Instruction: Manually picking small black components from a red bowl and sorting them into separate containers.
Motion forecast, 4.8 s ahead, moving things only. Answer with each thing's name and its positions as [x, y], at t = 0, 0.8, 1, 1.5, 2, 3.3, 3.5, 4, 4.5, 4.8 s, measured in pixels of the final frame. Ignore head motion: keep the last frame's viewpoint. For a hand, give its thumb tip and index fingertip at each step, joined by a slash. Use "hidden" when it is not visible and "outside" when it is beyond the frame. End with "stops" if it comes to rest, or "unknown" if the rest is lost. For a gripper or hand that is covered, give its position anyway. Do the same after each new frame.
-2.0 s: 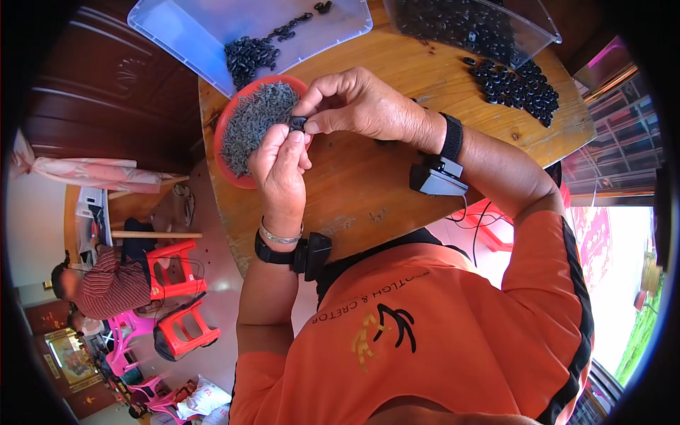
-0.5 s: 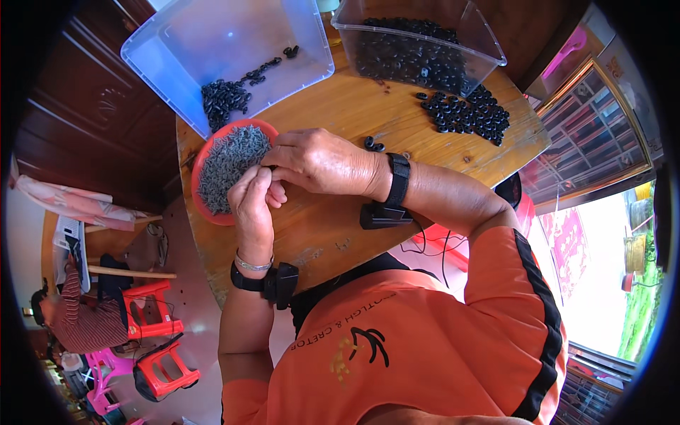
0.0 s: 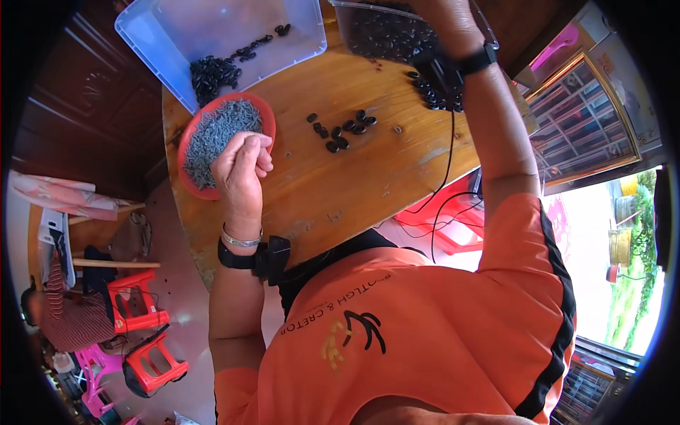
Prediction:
red bowl of small metal parts: [224, 145] [224, 145] [224, 145] [224, 145] [224, 145] [247, 147] stops
small black plastic rocker: [312, 118] [312, 118] [309, 118] [252, 128] [249, 127] [198, 135] [200, 135] [212, 132] [238, 133] [234, 136]
left hand: [252, 136]/[269, 143] [237, 132]/[252, 139] [241, 132]/[255, 138] [251, 132]/[262, 137] [245, 131]/[252, 135] [202, 133]/[209, 141] [205, 133]/[212, 142] [215, 131]/[221, 139] [242, 135]/[246, 142] [236, 139]/[240, 146]
right hand: outside [317, 118]/[313, 113] [317, 114]/[315, 110] [260, 131]/[259, 126] [266, 129]/[262, 127] [267, 140]/[268, 132] [263, 140]/[265, 133] [252, 128]/[250, 126] [246, 121]/[240, 126] [250, 120]/[246, 125]

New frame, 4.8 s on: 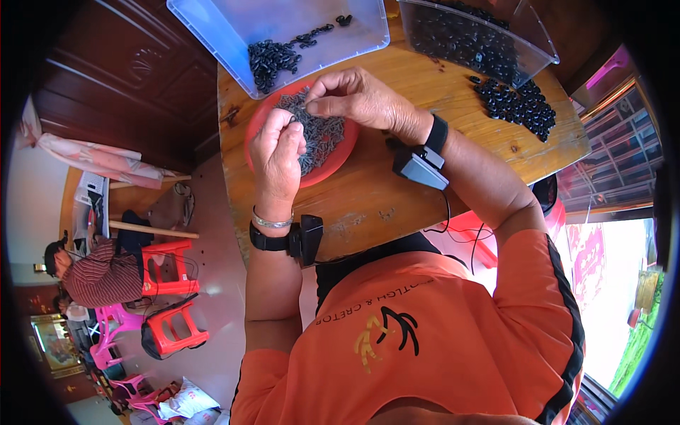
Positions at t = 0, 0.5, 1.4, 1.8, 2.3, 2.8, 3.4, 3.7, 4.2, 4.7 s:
small black plastic rocker: [293, 119] [309, 125] [312, 126] [314, 128] [295, 118] [285, 117] [281, 117] [282, 118] [283, 116] [294, 119]
tiny metal contact: [306, 106] [313, 120] [314, 123] hidden hidden hidden hidden hidden hidden hidden
black oval plastic shell: hidden hidden hidden hidden hidden hidden [418, 116] [412, 112] [405, 108] [348, 81]
left hand: [296, 122]/[299, 130] [307, 131]/[305, 135] [313, 131]/[308, 138] [315, 132]/[313, 138] [298, 123]/[301, 130] [285, 120]/[292, 128] [281, 120]/[288, 127] [281, 119]/[291, 128] [283, 118]/[292, 122] [293, 121]/[300, 127]
right hand: [311, 105]/[307, 109] [325, 122]/[324, 118] [330, 126]/[330, 121] [331, 128]/[327, 121] [367, 79]/[364, 73] [379, 118]/[376, 109] [424, 115]/[418, 106] [417, 115]/[416, 107] [412, 111]/[410, 104] [356, 81]/[349, 77]

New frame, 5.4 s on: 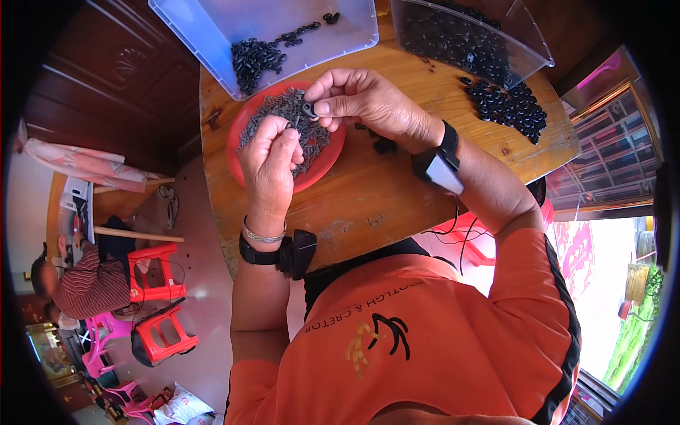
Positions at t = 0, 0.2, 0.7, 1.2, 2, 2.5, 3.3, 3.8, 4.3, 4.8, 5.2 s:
black oval plastic shell: [310, 110] [307, 110] [300, 125] [306, 128] [308, 112] [305, 121] [303, 123] [302, 124] [298, 126] [305, 131] hidden
right hand: [321, 107]/[307, 99] [320, 109]/[311, 102] [311, 131]/[292, 121] [310, 128]/[299, 127] [318, 109]/[308, 104] [314, 119]/[305, 116] [313, 120]/[304, 115] [312, 125]/[303, 120] [308, 135]/[301, 123] [313, 141]/[301, 123] [313, 138]/[301, 125]

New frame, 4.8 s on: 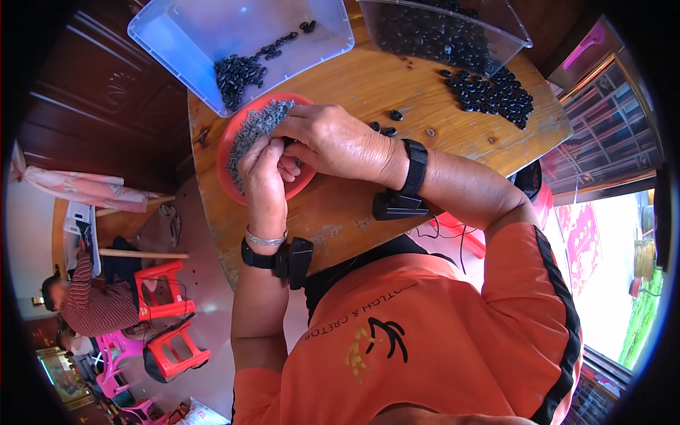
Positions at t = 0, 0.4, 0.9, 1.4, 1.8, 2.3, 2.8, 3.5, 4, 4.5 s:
small black plastic rocker: hidden hidden [353, 134] [353, 134] [353, 134] [347, 127] [341, 120] [300, 128] [265, 137] [232, 138]
left hand: [274, 137]/[289, 139] [276, 138]/[291, 141] [268, 135]/[284, 140] [268, 135]/[283, 140] [266, 134]/[281, 140] [269, 133]/[283, 140] [285, 136]/[297, 144] [294, 142]/[299, 153] [268, 135]/[277, 138] [237, 135]/[247, 134]
right hand: [295, 150]/[281, 134] [295, 147]/[282, 136] outside [380, 127]/[376, 120] [365, 125]/[363, 117] [353, 130]/[356, 124] [345, 115]/[338, 105] [329, 111]/[321, 103] [312, 124]/[306, 114] [293, 138]/[292, 132]

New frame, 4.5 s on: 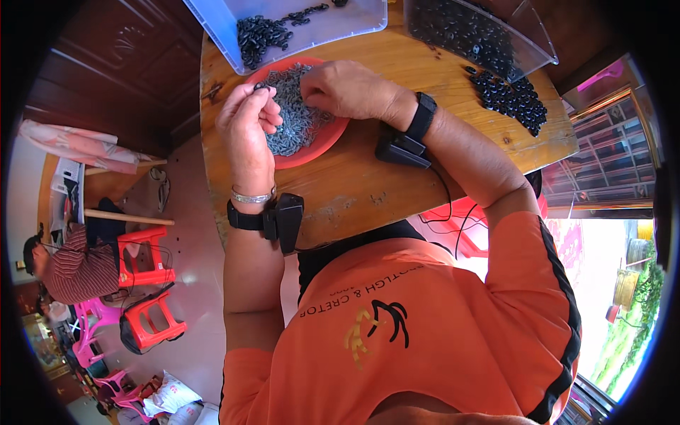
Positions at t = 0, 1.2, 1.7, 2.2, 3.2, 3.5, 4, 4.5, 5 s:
small black plastic rocker: [261, 87] [283, 87] [283, 89] [283, 92] [284, 91] [284, 91] [286, 94] [291, 92] [294, 93]
tiny metal contact: hidden [288, 87] [291, 73] [287, 82] [287, 85] [286, 85] [284, 91] hidden hidden
left hand: [261, 89]/[271, 90] [280, 91]/[289, 99] [288, 93]/[287, 106] [288, 97]/[289, 105] [290, 96]/[290, 107] [290, 95]/[291, 108] [289, 97]/[293, 108] [292, 96]/[300, 107] [288, 98]/[295, 111]
right hand: [314, 105]/[314, 99] [296, 85]/[287, 85] [297, 71]/[299, 81] [291, 78]/[292, 86] [291, 81]/[293, 87] [291, 80]/[291, 86] [290, 88]/[287, 92] [312, 73]/[311, 75] [367, 89]/[367, 85]

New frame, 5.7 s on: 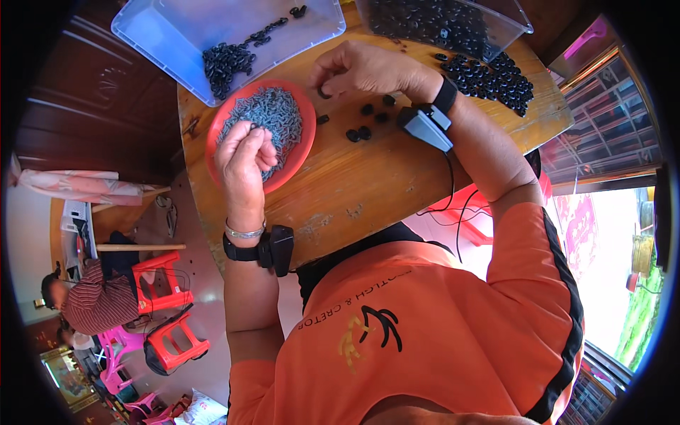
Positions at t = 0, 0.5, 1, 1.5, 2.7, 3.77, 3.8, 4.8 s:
small black plastic rocker: [254, 126] [266, 126] [262, 124] [264, 128] [274, 131] stops
black oval plastic shell: [324, 92] [281, 126] [283, 118] [286, 106] [282, 113] [281, 120] stops
left hand: [256, 128]/[268, 138] [263, 131]/[276, 137] [257, 130]/[273, 136] [259, 132]/[274, 141] [278, 135]/[283, 146] stops
right hand: [327, 94]/[315, 89] [291, 125]/[278, 118] [291, 118]/[276, 113] [295, 104]/[280, 99] [292, 112]/[281, 107] [290, 119]/[280, 113] stops

